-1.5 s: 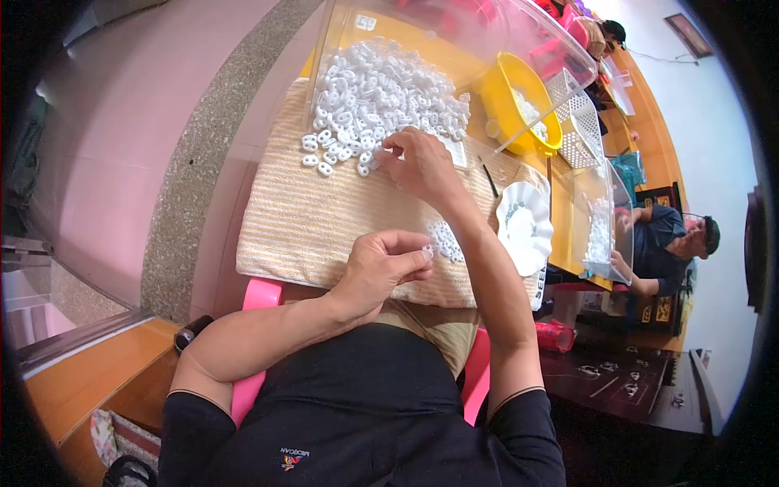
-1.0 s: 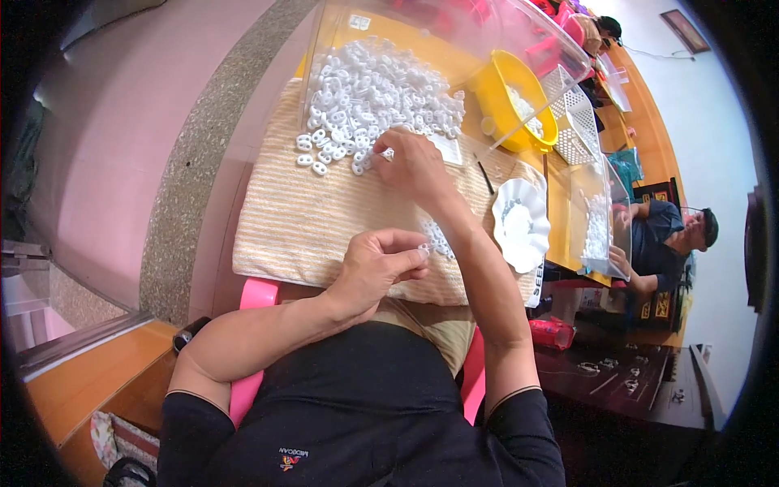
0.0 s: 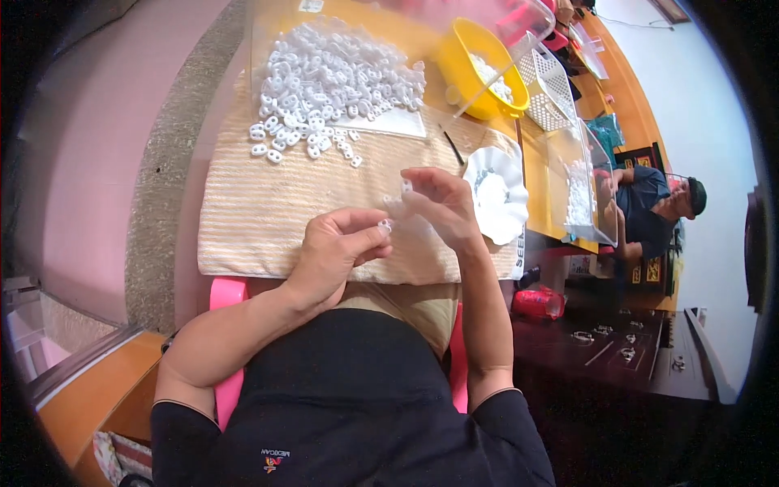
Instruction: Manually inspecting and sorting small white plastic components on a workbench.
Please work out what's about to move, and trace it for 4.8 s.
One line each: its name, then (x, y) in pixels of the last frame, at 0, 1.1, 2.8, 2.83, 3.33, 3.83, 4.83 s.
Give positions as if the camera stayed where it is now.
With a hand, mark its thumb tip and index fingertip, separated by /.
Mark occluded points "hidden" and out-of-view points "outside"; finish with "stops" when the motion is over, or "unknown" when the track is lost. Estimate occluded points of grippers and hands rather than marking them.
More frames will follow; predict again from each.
small white plastic insert: (386, 225) (388, 230) (387, 235) (387, 235) (389, 237) stops
white oval plastic cord-lock housing: (407, 186) (409, 224) (400, 232) (400, 232) (397, 235) (398, 238) (400, 241)
left hand: (383, 229)/(385, 220) (383, 234)/(387, 225) (387, 239)/(389, 229) (387, 239)/(389, 229) (387, 241)/(391, 232) (390, 243)/(392, 236) (390, 245)/(395, 240)
right hand: (406, 193)/(402, 176) (410, 231)/(404, 212) (401, 243)/(395, 221) (401, 243)/(395, 221) (398, 246)/(393, 224) stops

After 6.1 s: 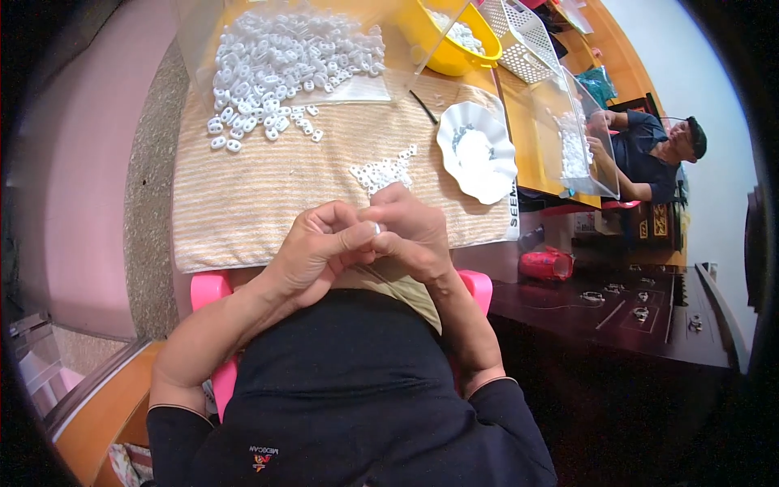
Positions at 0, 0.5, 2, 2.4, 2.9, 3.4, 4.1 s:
left hand: (365, 225)/(359, 231) (372, 228)/(368, 229) (359, 211)/(367, 219) (360, 207)/(373, 214) (363, 213)/(370, 217) stops
right hand: (374, 237)/(366, 214) (380, 247)/(372, 224) (368, 242)/(371, 209) (370, 241)/(372, 212) (534, 71)/(544, 67) (396, 92)/(398, 82) (338, 90)/(338, 87)

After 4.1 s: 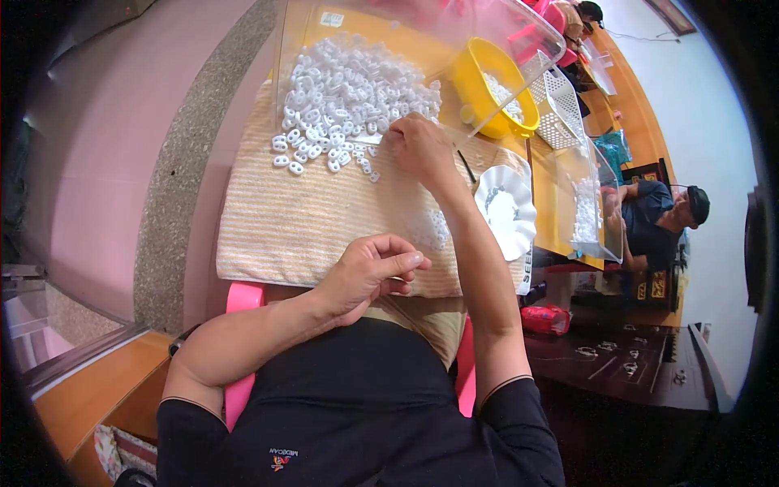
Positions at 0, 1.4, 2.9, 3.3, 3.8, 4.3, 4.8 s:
small white plastic insert: hidden (399, 237) (409, 253) stops
tiny metal spring: hidden hidden hidden (455, 235) (413, 251) stops
left hand: (414, 255)/(415, 258) (390, 231)/(393, 236) (401, 251)/(400, 247) (403, 253)/(403, 248) stops
right hand: (395, 135)/(394, 132) (415, 244)/(419, 237) (500, 214)/(498, 206) (459, 242)/(456, 234) (420, 256)/(416, 251) (420, 260)/(416, 256) (417, 262)/(416, 258)

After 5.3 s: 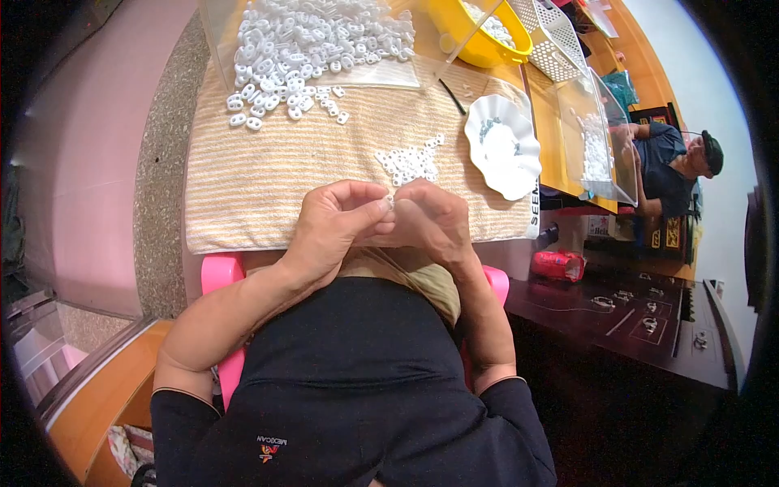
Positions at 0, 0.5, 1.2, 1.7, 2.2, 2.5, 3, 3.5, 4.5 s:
left hand: (384, 203)/(386, 196) (383, 202)/(383, 194) (386, 204)/(387, 195) (384, 204)/(385, 195) (384, 203)/(385, 196) (379, 197)/(381, 190) (378, 195)/(380, 187) stops
right hand: (399, 205)/(397, 203) (395, 202)/(391, 201) (402, 201)/(395, 198) (401, 202)/(397, 202) (403, 204)/(398, 199) (414, 178)/(409, 171) (384, 82)/(386, 75) (358, 69)/(357, 64) (372, 71)/(373, 57)

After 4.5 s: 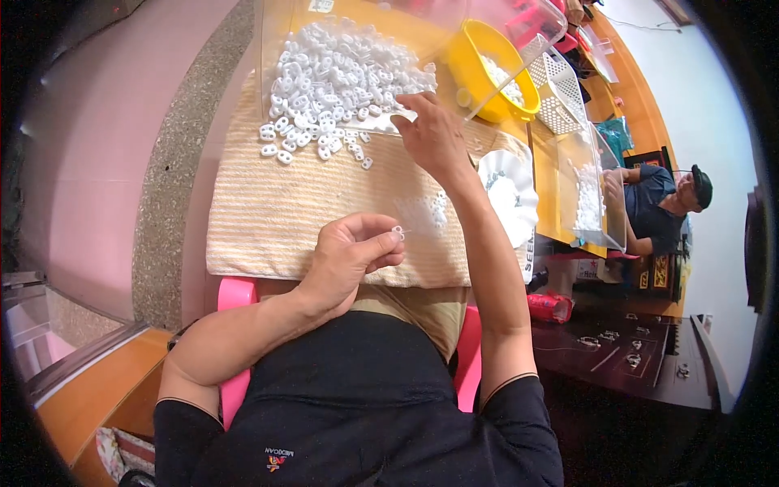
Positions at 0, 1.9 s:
right hand: (397, 120)/(399, 106) (420, 174)/(419, 166)

